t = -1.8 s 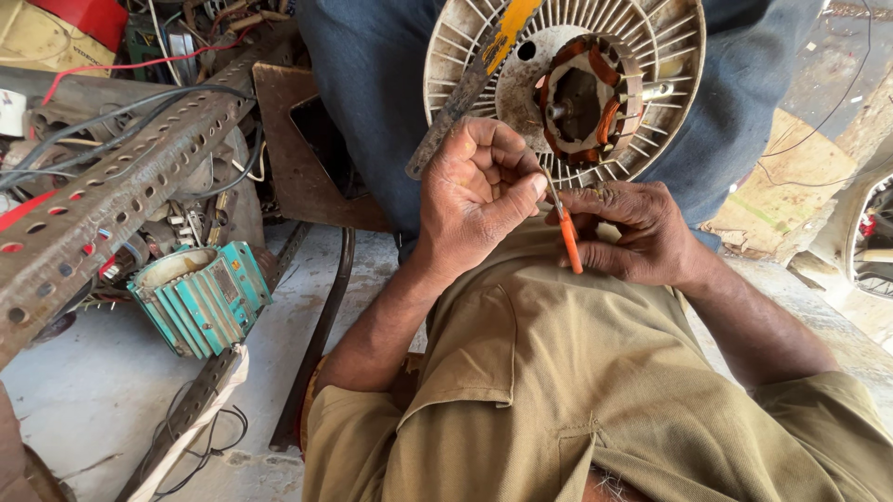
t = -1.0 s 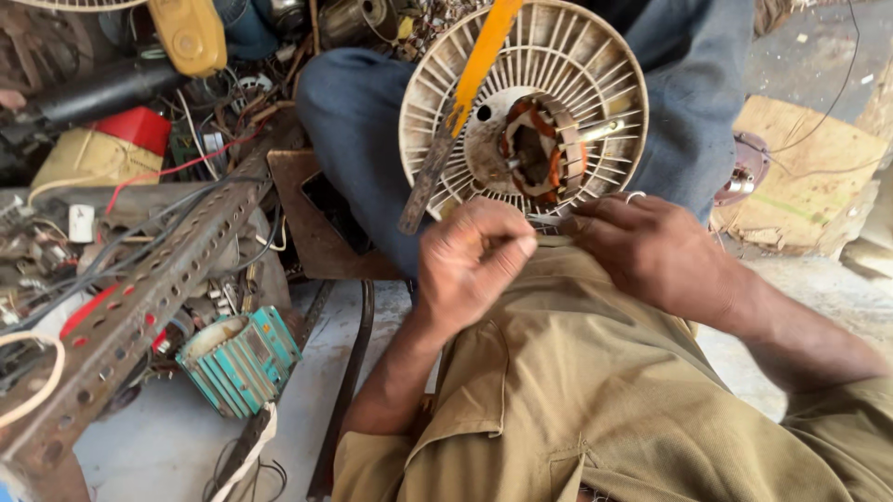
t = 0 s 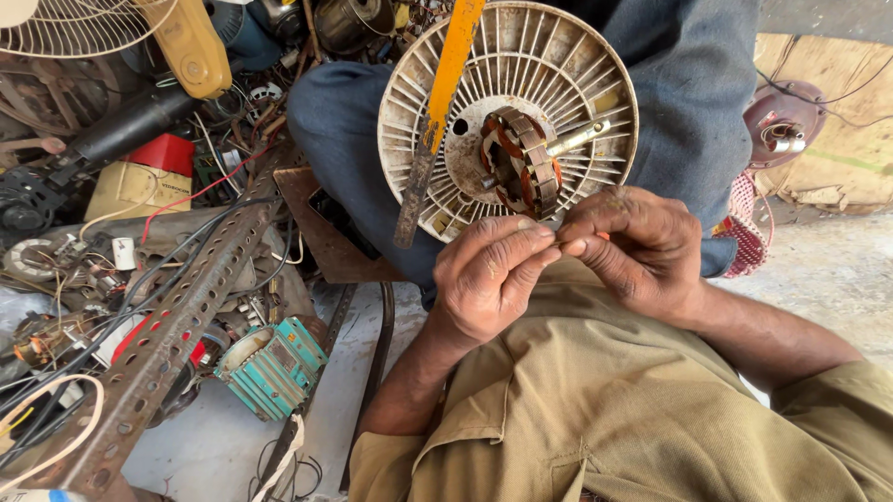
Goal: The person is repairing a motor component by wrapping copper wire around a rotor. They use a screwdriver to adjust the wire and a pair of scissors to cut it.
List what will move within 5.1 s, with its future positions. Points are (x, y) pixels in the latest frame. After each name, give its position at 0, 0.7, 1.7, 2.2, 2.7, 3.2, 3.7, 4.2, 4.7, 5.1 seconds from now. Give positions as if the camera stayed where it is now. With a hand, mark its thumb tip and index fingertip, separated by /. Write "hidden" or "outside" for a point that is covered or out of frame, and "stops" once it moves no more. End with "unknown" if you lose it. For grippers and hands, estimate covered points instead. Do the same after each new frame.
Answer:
copper-wound motor rotor with shaft: (520, 162) (527, 145) (530, 135) (522, 156) (523, 155) (523, 155) (533, 144) (539, 134) (542, 129) (534, 140)
small yellow insulation strip: (557, 243) (534, 162) (515, 170) (506, 174) (516, 172) (527, 170) (537, 167) hidden hidden hidden
left hand: (557, 253)/(541, 235) (524, 168)/(521, 154) (538, 165)/(529, 153) (509, 182)/(502, 167) (557, 253)/(563, 231) (545, 256)/(541, 239) (526, 177)/(527, 162) (536, 167)/(535, 152) (541, 171)/(538, 158) (535, 168)/(533, 150)
right hand: (570, 240)/(572, 233) (548, 213)/(564, 147) (546, 213)/(567, 146) (557, 223)/(581, 161) (576, 256)/(557, 238) (568, 255)/(564, 247) (545, 219)/(568, 157) (552, 213)/(571, 151) (551, 206)/(571, 149) (547, 213)/(562, 155)

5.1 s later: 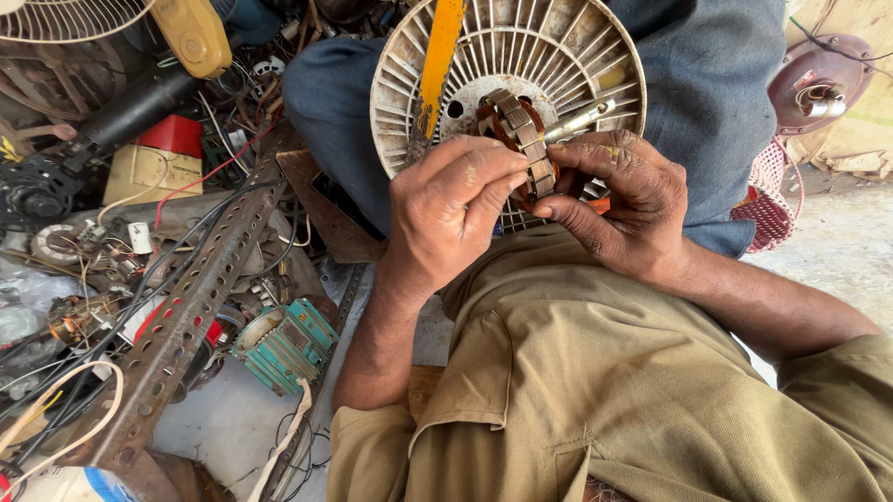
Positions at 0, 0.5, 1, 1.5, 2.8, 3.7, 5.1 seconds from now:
small yellow insulation strip: hidden hidden (537, 168) hidden hidden (548, 242) (537, 248)
left hand: (521, 171)/(518, 154) (512, 171)/(507, 156) (515, 176)/(516, 164) (521, 175)/(518, 156) (514, 160)/(505, 149) (534, 239)/(528, 230) (532, 257)/(523, 249)
right hand: (539, 215)/(553, 154) (535, 216)/(553, 156) (540, 215)/(556, 155) (539, 214)/(557, 154) (537, 210)/(551, 150) (552, 253)/(552, 236) (547, 268)/(545, 245)

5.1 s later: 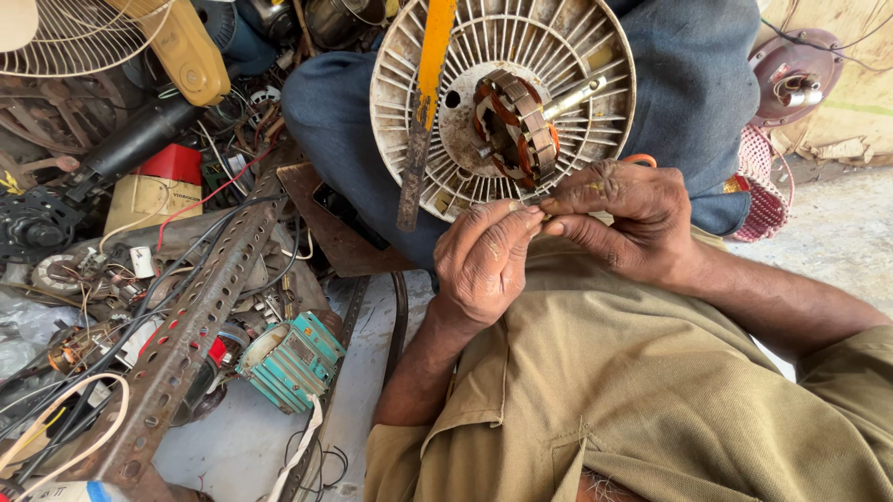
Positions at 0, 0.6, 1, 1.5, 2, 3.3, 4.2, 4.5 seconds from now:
copper-wound motor rotor with shaft: (516, 130) (522, 116) (525, 110) (521, 106) (518, 112) stops
small yellow insulation strip: (544, 212) (533, 127) (545, 120) hidden hidden (525, 129) hidden hidden
left hand: (539, 221)/(530, 211) (518, 141)/(515, 119) (536, 130)/(535, 109) (542, 125)/(540, 108) (535, 126)/(519, 112) (520, 129)/(509, 120) (519, 162)/(523, 124) (523, 169)/(524, 135)
right hand: (555, 232)/(552, 209) (559, 166)/(572, 107) (558, 164)/(569, 107) (555, 164)/(564, 106) (553, 167)/(558, 113) (546, 173)/(552, 117) (549, 173)/(560, 114) (544, 182)/(556, 123)

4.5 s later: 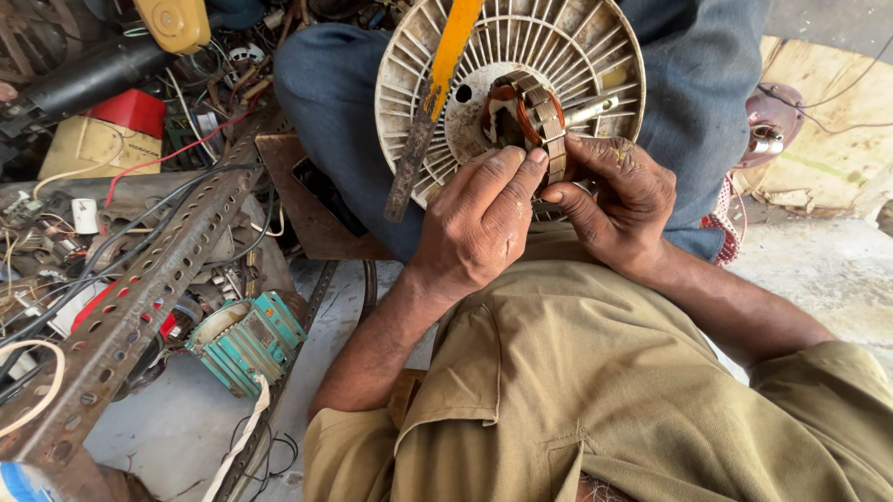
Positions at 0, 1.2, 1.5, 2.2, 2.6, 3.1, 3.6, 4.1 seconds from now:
orange-handled scissors: (593, 196) (593, 196) (585, 215) (569, 244) (523, 252) (517, 244) (529, 246) (543, 239)
left hand: (530, 184)/(538, 150) (463, 193)/(463, 179) (472, 186)/(466, 173) (466, 209)/(461, 199) (481, 218)/(470, 197) (476, 202)/(451, 185) (480, 206)/(455, 178) (479, 214)/(460, 181)
right hand: (545, 199)/(568, 143) (604, 197)/(618, 172) (603, 237)/(592, 209) (585, 260)/(567, 221) (539, 287)/(520, 228) (528, 277)/(513, 214) (537, 274)/(518, 220) (557, 258)/(535, 217)

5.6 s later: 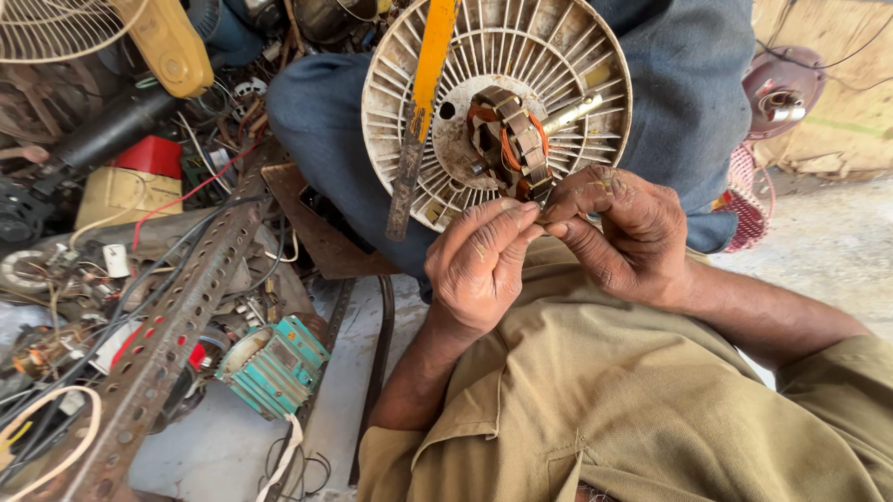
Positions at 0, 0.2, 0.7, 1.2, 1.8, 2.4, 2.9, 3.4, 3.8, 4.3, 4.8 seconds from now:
copper-wound motor rotor with shaft: (508, 141) (508, 141) (518, 133) (518, 133) (521, 131) (523, 130) (517, 128) (513, 135) (512, 132) (508, 135) (509, 152)
small yellow insulation strip: (541, 216) (548, 212) (535, 162) hidden hidden (542, 156) hidden hidden hidden hidden hidden
left hand: (539, 223)/(525, 208) (542, 218)/(534, 205) (522, 177)/(524, 155) (526, 178)/(530, 153) (528, 175)/(532, 154) (530, 166)/(525, 148) (530, 163)/(518, 170) (518, 163)/(504, 160) (518, 154)/(492, 140) (514, 158)/(498, 148) (439, 194)/(430, 186)
right hand: (553, 225)/(557, 216) (563, 227)/(564, 214) (549, 201)/(568, 152) (547, 201)/(564, 138) (550, 202)/(566, 136) (549, 199)/(565, 136) (543, 200)/(561, 135) (543, 201)/(556, 157) (541, 201)/(556, 152) (532, 204)/(550, 153) (516, 210)/(539, 117)

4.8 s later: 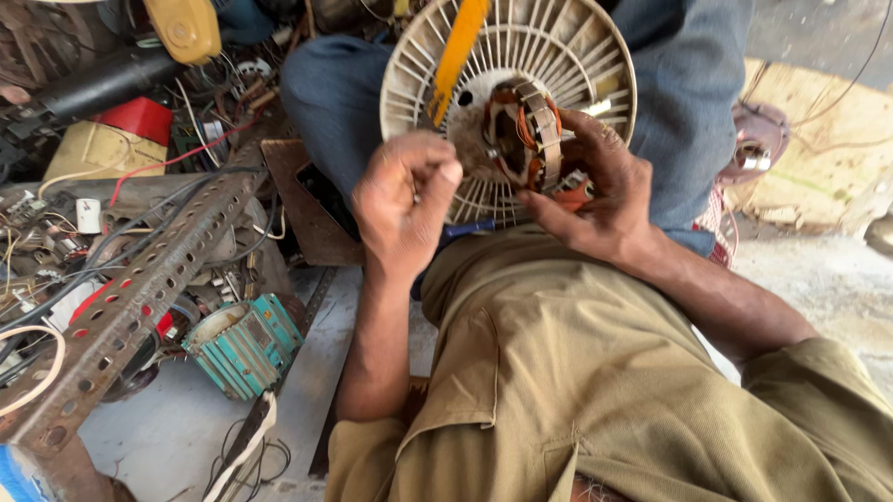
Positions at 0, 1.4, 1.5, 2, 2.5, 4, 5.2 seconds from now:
copper-wound motor rotor with shaft: (525, 135) (503, 135) (503, 142) (508, 141) (505, 145) (503, 159) (543, 148)
yellow hacksaw blade: (452, 67) (221, 345) (298, 346) (347, 327) (188, 54) (439, 12) (386, 69)
left hand: (453, 166)/(444, 158) (424, 203)/(397, 187) (467, 206)/(434, 194) (502, 170)/(486, 151) (450, 92)/(442, 70) (505, 99)/(498, 90) (548, 182)/(549, 152)
right hand: (525, 193)/(559, 103) (512, 183)/(494, 62) (516, 157)/(492, 65) (526, 140)/(496, 71) (535, 130)/(499, 81) (518, 135)/(489, 91) (580, 163)/(537, 100)

